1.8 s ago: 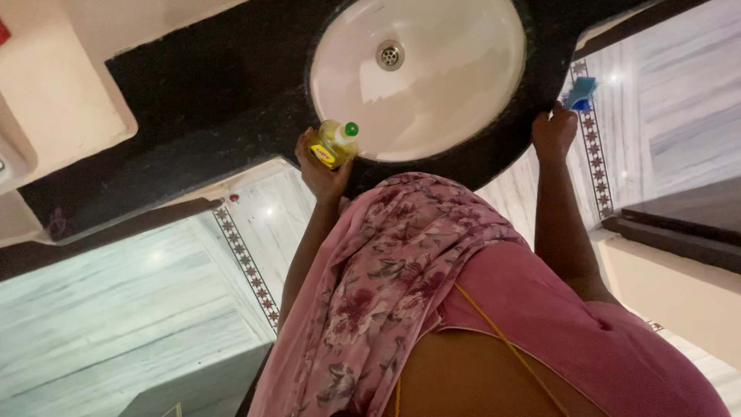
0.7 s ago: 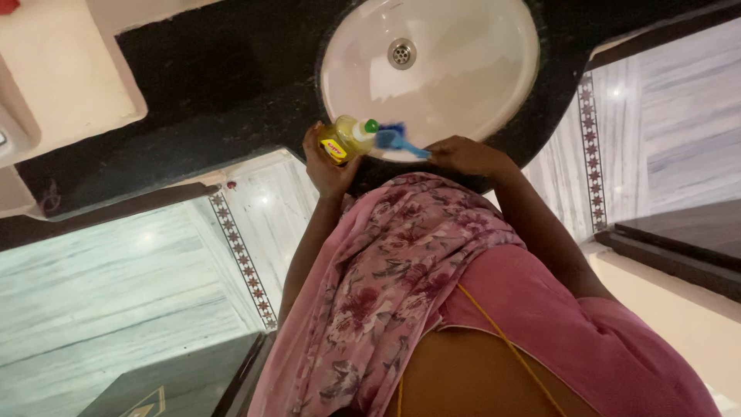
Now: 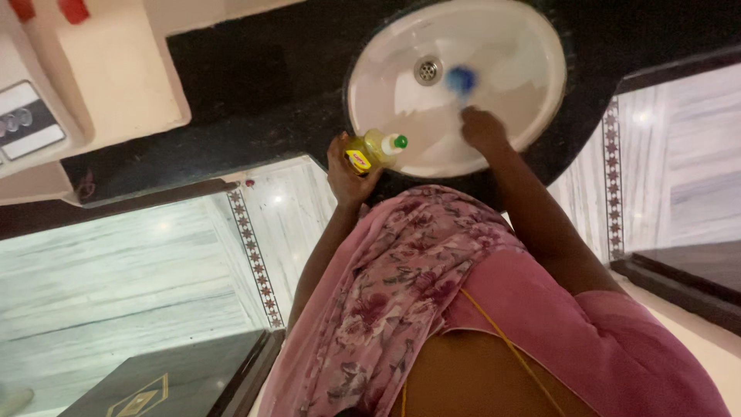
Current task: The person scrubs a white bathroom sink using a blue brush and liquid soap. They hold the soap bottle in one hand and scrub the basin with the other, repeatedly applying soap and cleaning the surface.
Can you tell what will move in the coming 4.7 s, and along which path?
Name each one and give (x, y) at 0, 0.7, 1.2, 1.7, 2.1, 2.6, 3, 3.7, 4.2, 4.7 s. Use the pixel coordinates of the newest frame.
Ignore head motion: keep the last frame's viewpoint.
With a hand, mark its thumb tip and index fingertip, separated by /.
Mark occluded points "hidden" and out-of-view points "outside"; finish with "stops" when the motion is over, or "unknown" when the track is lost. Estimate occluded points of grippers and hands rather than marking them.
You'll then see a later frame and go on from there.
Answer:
blue scrub brush: (461, 85) (472, 57) (458, 71) (430, 78) (440, 69) (386, 56) (533, 35) (405, 150) (491, 107) (490, 64)
right hand: (464, 123)/(462, 122) (463, 87)/(466, 89) (451, 108)/(452, 110) (437, 97)/(444, 105) (462, 72)/(456, 97) (417, 97)/(423, 94) (515, 86)/(510, 90) (438, 157)/(442, 166) (479, 138)/(488, 148) (485, 98)/(485, 78)

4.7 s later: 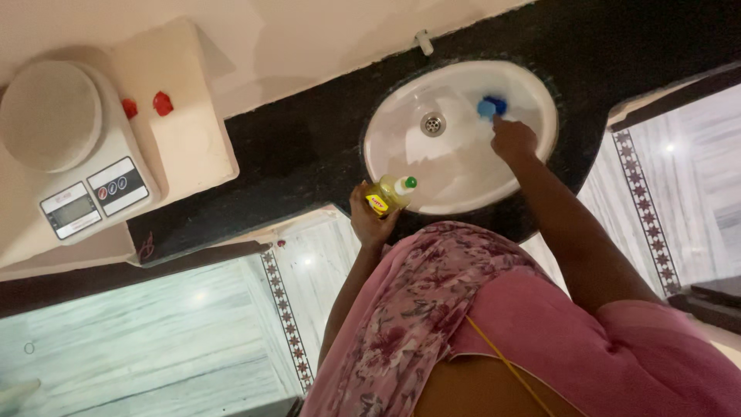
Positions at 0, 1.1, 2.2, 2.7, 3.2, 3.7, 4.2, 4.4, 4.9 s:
blue scrub brush: (492, 110) (422, 183) (542, 102) (380, 129) (520, 80) (380, 136) (395, 144) (454, 97) (400, 152)
right hand: (492, 140)/(490, 123) (452, 180)/(440, 160) (551, 146)/(551, 119) (421, 163)/(401, 141) (516, 122)/(519, 83) (414, 164)/(398, 143) (426, 148)/(417, 144) (467, 114)/(469, 115) (424, 169)/(422, 171)

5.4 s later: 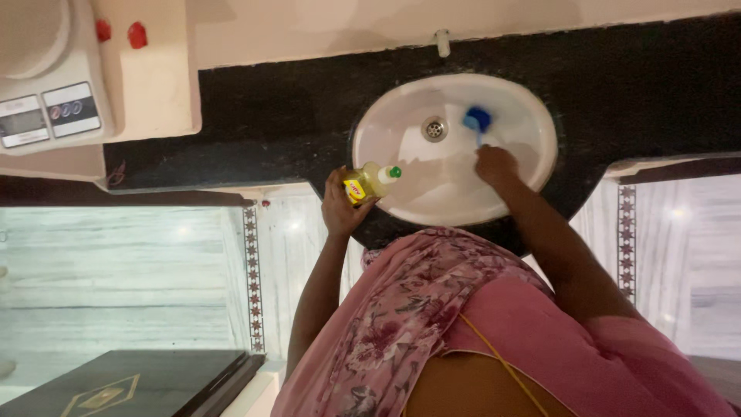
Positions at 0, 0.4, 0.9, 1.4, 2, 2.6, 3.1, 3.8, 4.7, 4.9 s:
blue scrub brush: (476, 123) (411, 183) (439, 125) (415, 186) (423, 166) (454, 120) (447, 117) (455, 159) (452, 112) (476, 115)
right hand: (481, 161)/(484, 156) (432, 193)/(441, 207) (451, 151)/(451, 150) (436, 205)/(445, 213) (438, 190)/(443, 194) (451, 155)/(454, 151) (459, 151)/(460, 150) (462, 186)/(462, 177) (461, 133)/(464, 135) (484, 132)/(492, 141)

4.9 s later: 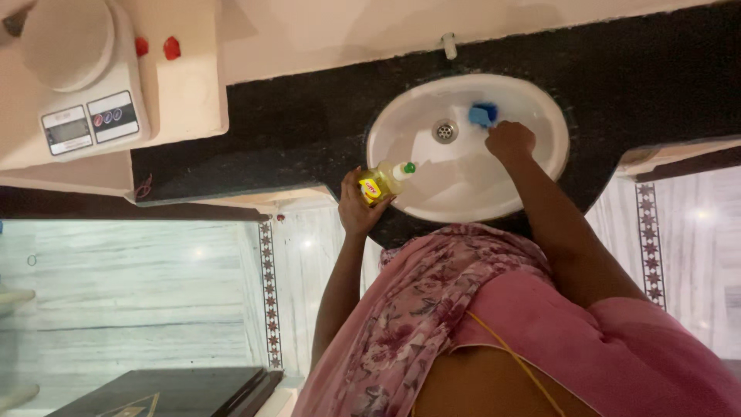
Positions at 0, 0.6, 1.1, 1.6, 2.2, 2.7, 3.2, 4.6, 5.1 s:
blue scrub brush: (484, 117) (430, 112) (508, 102) (423, 111) (548, 102) (389, 138) (474, 98) (462, 115) (524, 120)
right hand: (492, 133)/(502, 142) (450, 128)/(455, 127) (519, 121)/(528, 130) (460, 130)/(459, 125) (567, 122)/(572, 133) (415, 160)/(420, 162) (488, 129)/(490, 138) (466, 134)/(474, 133) (540, 144)/(554, 142)

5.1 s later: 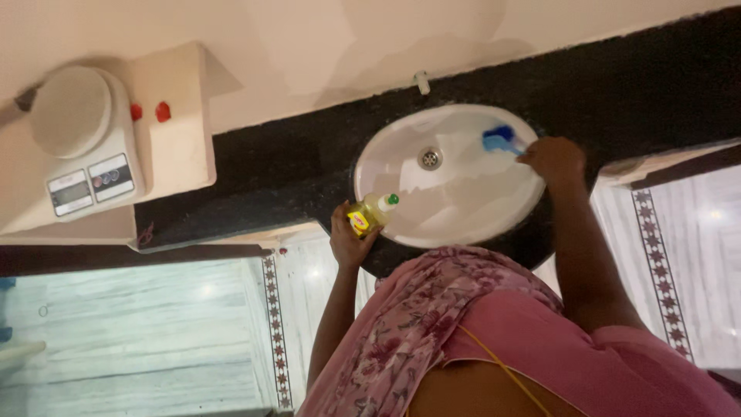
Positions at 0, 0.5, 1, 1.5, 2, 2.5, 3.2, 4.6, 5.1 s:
blue scrub brush: (500, 141) (420, 194) (431, 222) (480, 206) (488, 211) (516, 208) (388, 156) (450, 211) (506, 172)
right hand: (518, 163)/(532, 159) (441, 206)/(445, 209) (466, 227)/(467, 229) (501, 211)/(510, 222) (519, 217)/(526, 224) (548, 220)/(555, 219) (431, 182)/(417, 170) (480, 212)/(485, 219) (529, 206)/(536, 200)

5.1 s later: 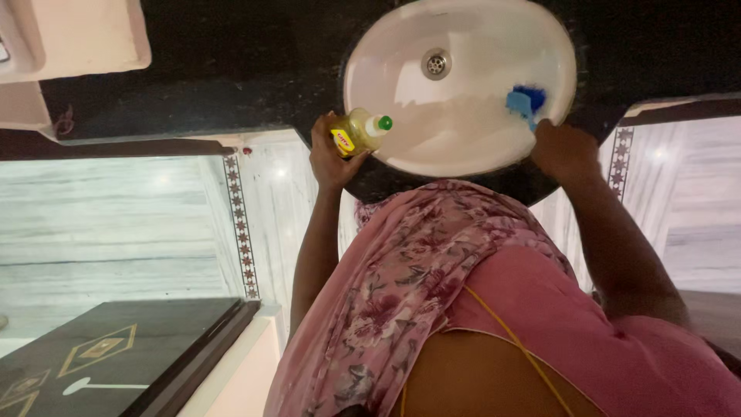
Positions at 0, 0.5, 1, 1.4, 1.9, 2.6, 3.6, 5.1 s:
blue scrub brush: (524, 103) (520, 107) (514, 87) (434, 120) (423, 112) (443, 65) (415, 112) (418, 150)
right hand: (541, 145)/(549, 140) (527, 149)/(534, 145) (520, 124)/(526, 120) (461, 138)/(457, 141) (449, 133)/(451, 130) (456, 102)/(456, 97) (443, 147)/(442, 140) (441, 184)/(444, 188)

